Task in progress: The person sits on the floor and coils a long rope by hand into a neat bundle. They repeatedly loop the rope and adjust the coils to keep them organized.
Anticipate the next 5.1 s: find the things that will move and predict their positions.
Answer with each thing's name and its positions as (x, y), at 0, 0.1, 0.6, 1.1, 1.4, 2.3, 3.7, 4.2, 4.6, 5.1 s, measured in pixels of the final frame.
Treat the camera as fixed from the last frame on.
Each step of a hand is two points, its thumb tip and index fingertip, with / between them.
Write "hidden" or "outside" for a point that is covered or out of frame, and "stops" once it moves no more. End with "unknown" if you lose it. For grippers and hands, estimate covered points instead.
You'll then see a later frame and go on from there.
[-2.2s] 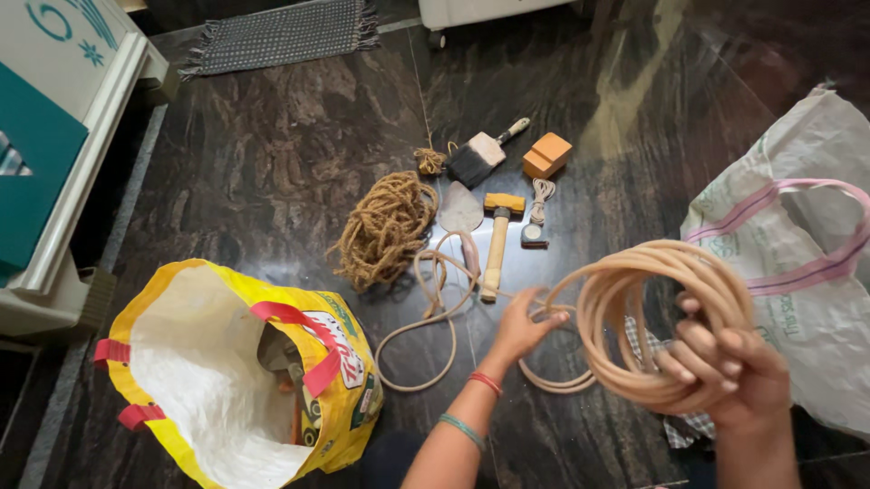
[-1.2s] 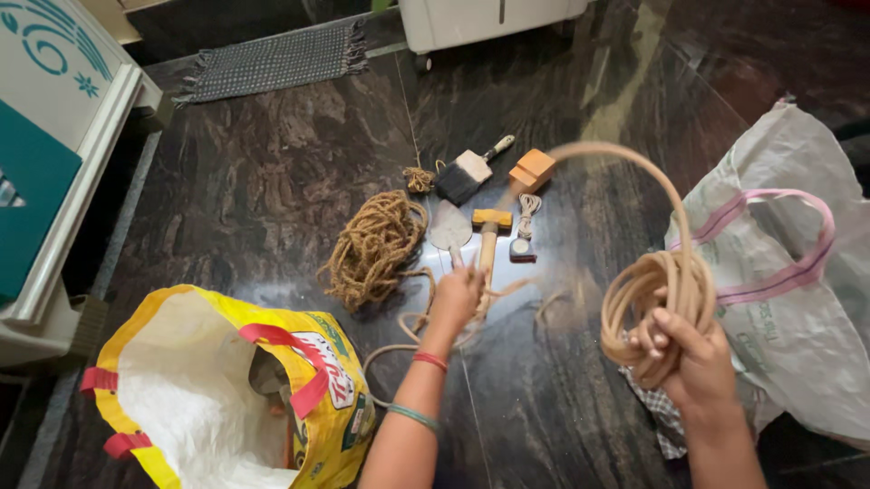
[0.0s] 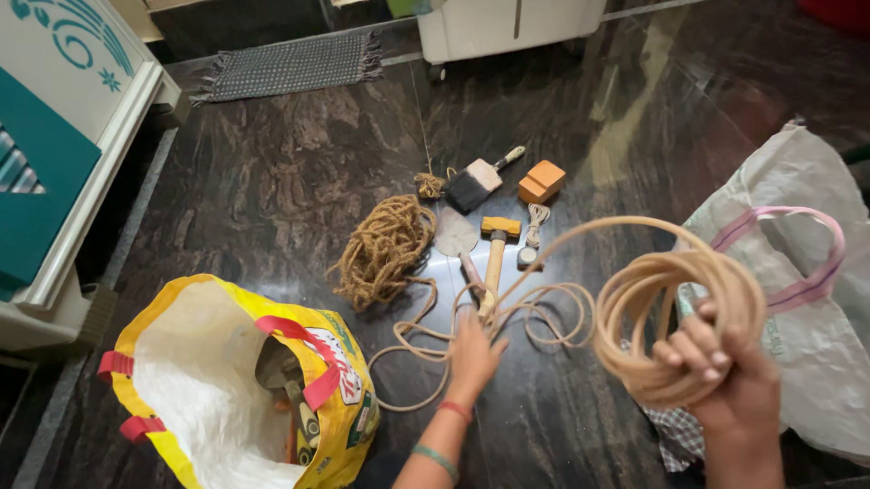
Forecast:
long smooth beige rope: (676, 326) (651, 335) (663, 310) (632, 321) (569, 362) (567, 368) (644, 335) (662, 346) (653, 344) (626, 370)
left hand: (504, 339)/(474, 311) (521, 308)/(481, 273) (571, 376)/(560, 361) (549, 397)/(546, 389) (551, 352)/(544, 334) (571, 355)/(554, 333) (469, 307)/(467, 304) (401, 264)/(407, 260) (414, 290)/(419, 280) (441, 203)/(455, 203)
right hand: (735, 329)/(707, 321) (706, 344)/(674, 332) (705, 326)/(685, 305) (597, 311)/(597, 307) (566, 345)/(553, 336) (577, 378)/(554, 332) (677, 313)/(669, 316) (687, 326)/(685, 324) (678, 319)/(672, 323) (624, 343)/(625, 342)

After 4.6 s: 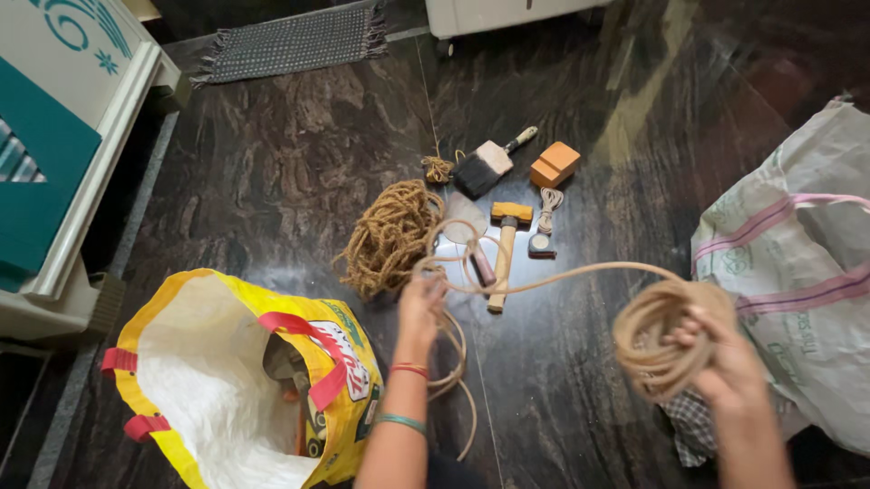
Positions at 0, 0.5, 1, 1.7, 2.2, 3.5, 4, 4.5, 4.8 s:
long smooth beige rope: (670, 337) (644, 366) (672, 343) (638, 355) (631, 353) (692, 342) (678, 352) (632, 341) (602, 333)
left hand: (421, 278)/(426, 267) (452, 190)/(467, 189) (378, 277)/(389, 275) (463, 314)/(453, 307) (503, 314)/(502, 307) (491, 292)/(491, 264) (359, 246)/(370, 236) (401, 203)/(352, 188) (524, 290)/(506, 250)
right hand: (697, 311)/(691, 315) (639, 335)/(639, 334) (688, 314)/(691, 311) (636, 339)/(635, 338) (631, 335)/(630, 334) (716, 312)/(720, 315) (694, 321)/(699, 324) (634, 317)/(634, 312) (607, 315)/(604, 318)

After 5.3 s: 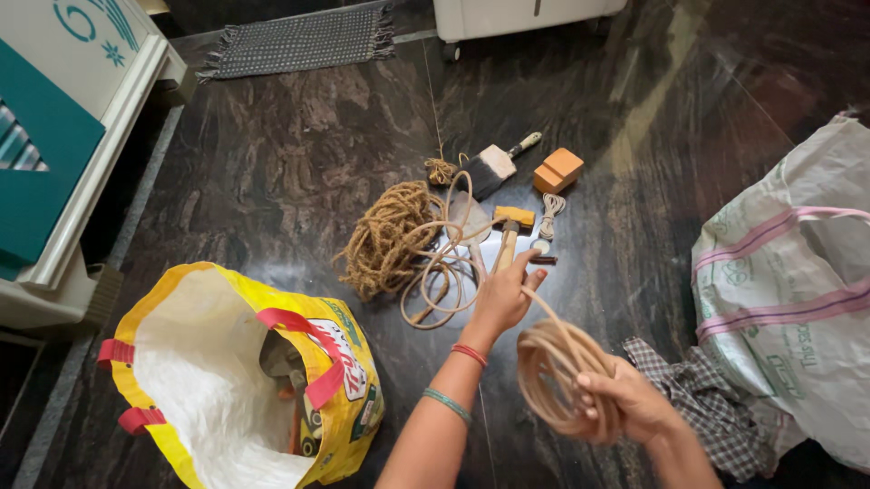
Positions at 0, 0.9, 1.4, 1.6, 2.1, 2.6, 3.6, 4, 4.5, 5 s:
long smooth beige rope: (564, 376) (687, 266) (573, 331) (555, 373) (566, 373) (563, 360) (696, 325) (620, 336) (624, 344) (639, 345)
left hand: (541, 275)/(536, 257) (514, 375)/(506, 369) (542, 369)/(538, 356) (553, 361)/(545, 337) (533, 359)/(527, 306) (535, 346)/(540, 316) (424, 311)/(408, 282) (530, 311)/(536, 302) (550, 325)/(547, 342) (555, 344)/(562, 339)
right hand: (585, 374)/(575, 370) (714, 255)/(706, 254) (558, 341)/(556, 308) (562, 351)/(543, 336) (594, 386)/(578, 368) (596, 376)/(586, 359) (713, 323)/(709, 322) (637, 325)/(628, 323) (678, 348)/(636, 322) (723, 341)/(678, 318)

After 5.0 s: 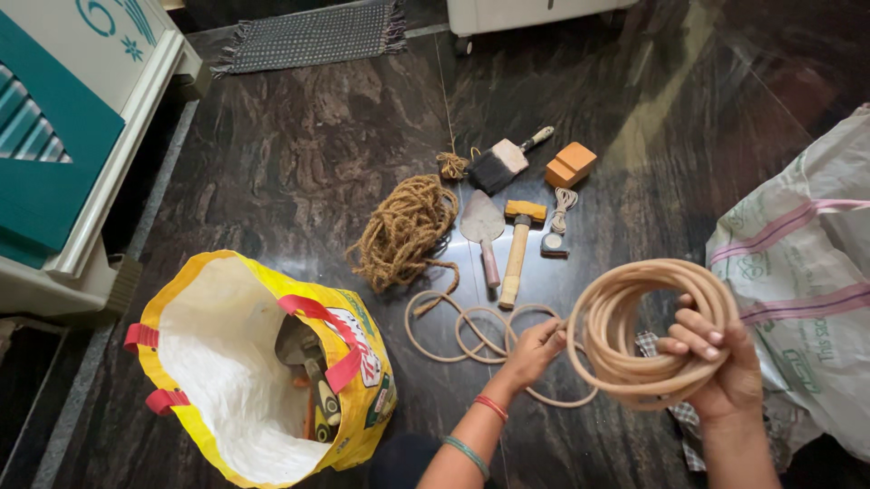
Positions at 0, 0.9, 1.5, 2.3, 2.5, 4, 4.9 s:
long smooth beige rope: (650, 333) (617, 291) (648, 293) (674, 283) (653, 295) (602, 299) (620, 334)
left hand: (566, 332)/(572, 328) (566, 365)/(554, 350) (574, 399)/(543, 374) (502, 302)/(492, 251) (501, 275)/(480, 242) (548, 259)/(533, 258) (412, 202)/(409, 213)
right hand: (736, 328)/(690, 306) (598, 306)/(605, 273) (646, 285)/(641, 283) (684, 300)/(675, 297) (674, 316)/(661, 296) (584, 328)/(589, 303) (662, 358)/(629, 327)

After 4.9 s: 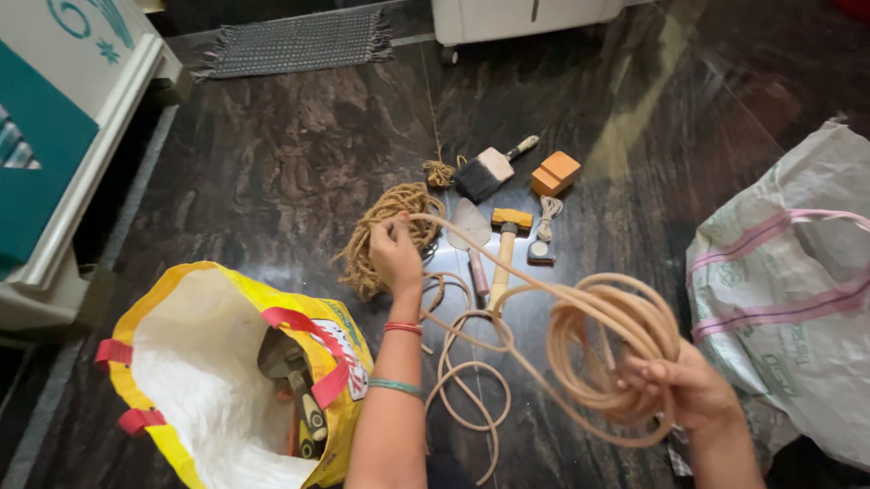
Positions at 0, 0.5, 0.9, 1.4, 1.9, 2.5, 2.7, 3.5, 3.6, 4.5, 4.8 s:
long smooth beige rope: (612, 346) (613, 358) (691, 266) (565, 312) (572, 339) (702, 308) (758, 285) (631, 322) (621, 326) (589, 344) (594, 326)
left hand: (401, 213)/(398, 224) (415, 229)/(414, 236) (501, 329)/(494, 325) (544, 339)/(529, 328) (536, 303)/(517, 278) (505, 347)/(494, 354) (471, 310)/(472, 307) (457, 256)/(456, 257) (453, 252)/(446, 248) (493, 227)/(494, 230) (493, 253)/(500, 250)
right hand: (654, 370)/(620, 338) (681, 351)/(662, 362) (732, 271)/(716, 260) (562, 320)/(554, 307) (581, 347)/(570, 333) (802, 299)/(780, 319) (836, 305)/(836, 322) (672, 300)/(652, 301) (667, 302)/(644, 299) (595, 350)/(585, 338) (625, 327)/(602, 306)

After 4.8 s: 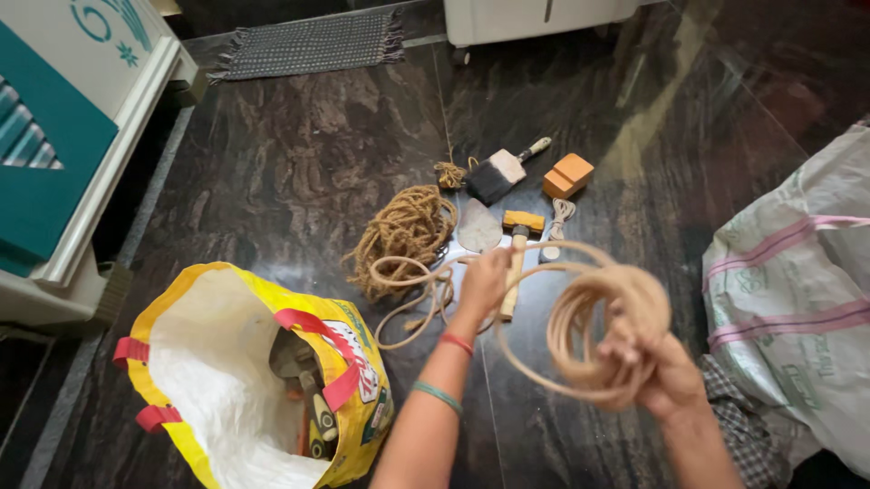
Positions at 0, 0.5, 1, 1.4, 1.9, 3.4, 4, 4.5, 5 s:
long smooth beige rope: (606, 330) (718, 280) (657, 283) (694, 282) (632, 314) (579, 359) (630, 311) (716, 291) (726, 334)
left hand: (505, 256)/(511, 253) (496, 352)/(486, 348) (512, 340)/(506, 329) (540, 361)/(542, 353) (526, 339)/(528, 336) (567, 344)/(565, 319) (531, 359)/(522, 306) (449, 289)/(434, 285) (324, 266)/(330, 271)
right hand: (639, 331)/(615, 310) (815, 252)/(774, 258) (684, 261)/(688, 255) (663, 265)/(677, 252) (656, 289)/(647, 279) (583, 374)/(559, 338) (674, 310)/(654, 301) (758, 276)/(750, 272) (750, 295)/(752, 298)

